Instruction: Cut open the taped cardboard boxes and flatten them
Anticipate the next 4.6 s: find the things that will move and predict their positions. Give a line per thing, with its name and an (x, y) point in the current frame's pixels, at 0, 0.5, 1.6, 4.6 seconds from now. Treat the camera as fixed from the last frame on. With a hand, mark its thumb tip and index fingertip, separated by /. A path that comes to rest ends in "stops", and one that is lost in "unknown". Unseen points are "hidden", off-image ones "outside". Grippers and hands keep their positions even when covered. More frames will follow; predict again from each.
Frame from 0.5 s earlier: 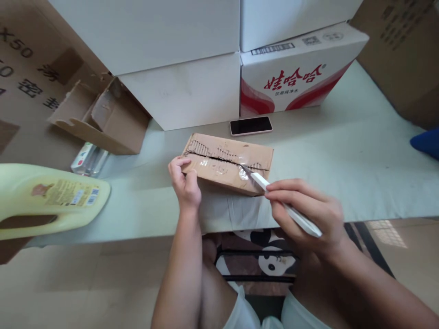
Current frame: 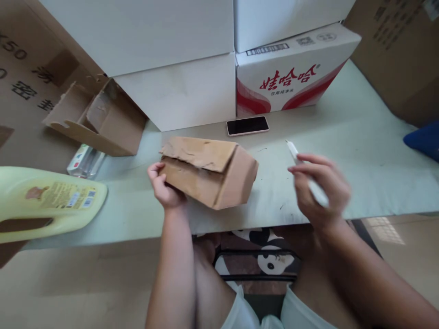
white utility knife: (305, 174) (264, 156) stops
small brown cardboard box: (208, 171) (222, 174) (225, 163) hidden
left hand: (164, 175)/(163, 169) (180, 170)/(189, 166) (202, 181)/(212, 185) (165, 170)/(169, 171)
right hand: (293, 176)/(289, 175) (248, 203)/(246, 166) (256, 181)/(252, 163) unknown

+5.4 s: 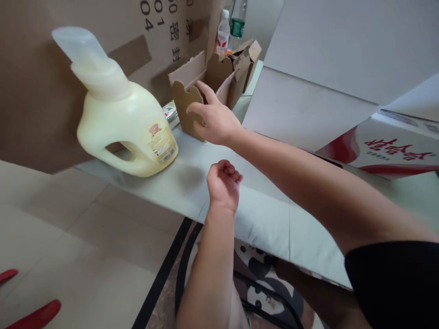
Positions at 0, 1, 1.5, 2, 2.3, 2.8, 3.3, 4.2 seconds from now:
white utility knife: (382, 208) (382, 208) (382, 208) (382, 208) (382, 208) (382, 208) (376, 217) outside
brown cardboard box with open flaps: (199, 96) (336, 210) (317, 211) (344, 179) (338, 202) (305, 211) (307, 195) (306, 193)
left hand: (224, 164)/(227, 167) (303, 182)/(301, 167) (293, 176)/(305, 173) unknown
right hand: (200, 122)/(192, 116) (369, 231)/(410, 214) (415, 238)/(386, 221) (382, 250)/(376, 221) (407, 242)/(390, 227) (358, 219)/(349, 210) (368, 230)/(362, 223) (421, 273)/(400, 259)

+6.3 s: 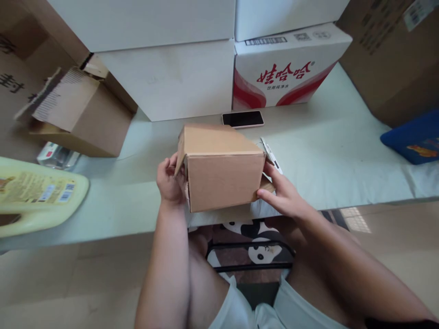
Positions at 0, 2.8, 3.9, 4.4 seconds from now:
brown cardboard box with open flaps: (221, 168) (401, 120) hidden hidden
brown cardboard box with torn flap: (82, 114) (82, 114) (59, 132) (164, 150)
left hand: (170, 155)/(185, 155) (167, 158)/(170, 157) (103, 177)/(106, 182) (75, 201)/(88, 199)
right hand: (255, 192)/(251, 160) (415, 158)/(405, 170) (72, 159)/(38, 146) (176, 162)/(172, 146)

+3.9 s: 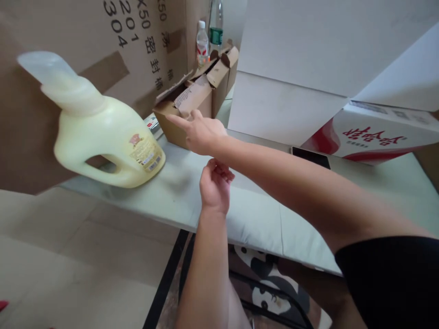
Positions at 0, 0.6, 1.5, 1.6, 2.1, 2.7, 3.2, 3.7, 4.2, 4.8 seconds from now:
white utility knife: (344, 203) (344, 203) (344, 203) (344, 203) (344, 203) (344, 203) (338, 204) (328, 205) (326, 201) (371, 219)
brown cardboard box with torn flap: (185, 111) (262, 158) (312, 184) (314, 174) (325, 191) (323, 198) (296, 199) (298, 201) stops
left hand: (216, 162)/(218, 168) (192, 173)/(199, 176) (267, 165)/(270, 166) (271, 172)/(271, 175) (298, 205)/(286, 221) (287, 183)/(268, 151) (281, 179)/(273, 157) stops
right hand: (190, 137)/(171, 117) (296, 177)/(294, 162) (393, 245)/(356, 208) (366, 243)/(351, 213) (372, 237)/(366, 217) (381, 267)/(365, 267) (337, 215)/(336, 200) (334, 216)/(322, 200) (337, 225)/(319, 210) (399, 221)/(366, 210)

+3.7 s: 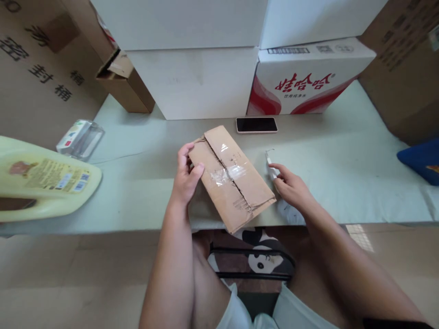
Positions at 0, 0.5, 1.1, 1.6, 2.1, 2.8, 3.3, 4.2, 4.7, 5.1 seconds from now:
white utility knife: (273, 171) (261, 170) (292, 176) (286, 169) (282, 198) (271, 206) (285, 214) (281, 168) (275, 162) (273, 162)
right hand: (276, 180)/(268, 168) (271, 190)/(256, 180) (306, 172)/(288, 169) (306, 161)/(288, 167) (265, 193)/(254, 188) (258, 195)/(248, 197) (267, 201)/(256, 206) (269, 180)/(276, 164) (269, 180)/(269, 169) (265, 183)/(263, 175)

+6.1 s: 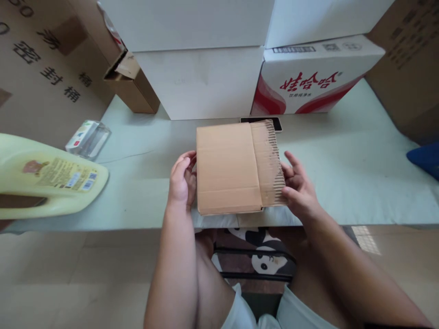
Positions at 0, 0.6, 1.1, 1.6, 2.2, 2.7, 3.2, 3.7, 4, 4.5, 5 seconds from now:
brown cardboard box with torn flap: (239, 167) (237, 175) (239, 163) (242, 159) (251, 155) (239, 175) (222, 166) (224, 158) (263, 160) outside hidden
left hand: (189, 157)/(193, 154) (204, 162)/(192, 151) (192, 158)/(193, 152) (204, 161)/(208, 158) (195, 162)/(194, 156) (204, 186)/(211, 176) (181, 159)/(185, 158) (172, 162)/(186, 157) (183, 156)/(188, 157) (189, 155)/(193, 156) (182, 155)/(187, 157)
right hand: (279, 189)/(280, 153) (266, 227)/(251, 179) (282, 173)/(270, 163) (267, 189)/(277, 158) (290, 174)/(288, 179) (289, 187)/(288, 199) (288, 169)/(285, 164) (281, 181)/(277, 186) (317, 190)/(309, 198) (416, 139)/(427, 145) (307, 143)/(306, 139)

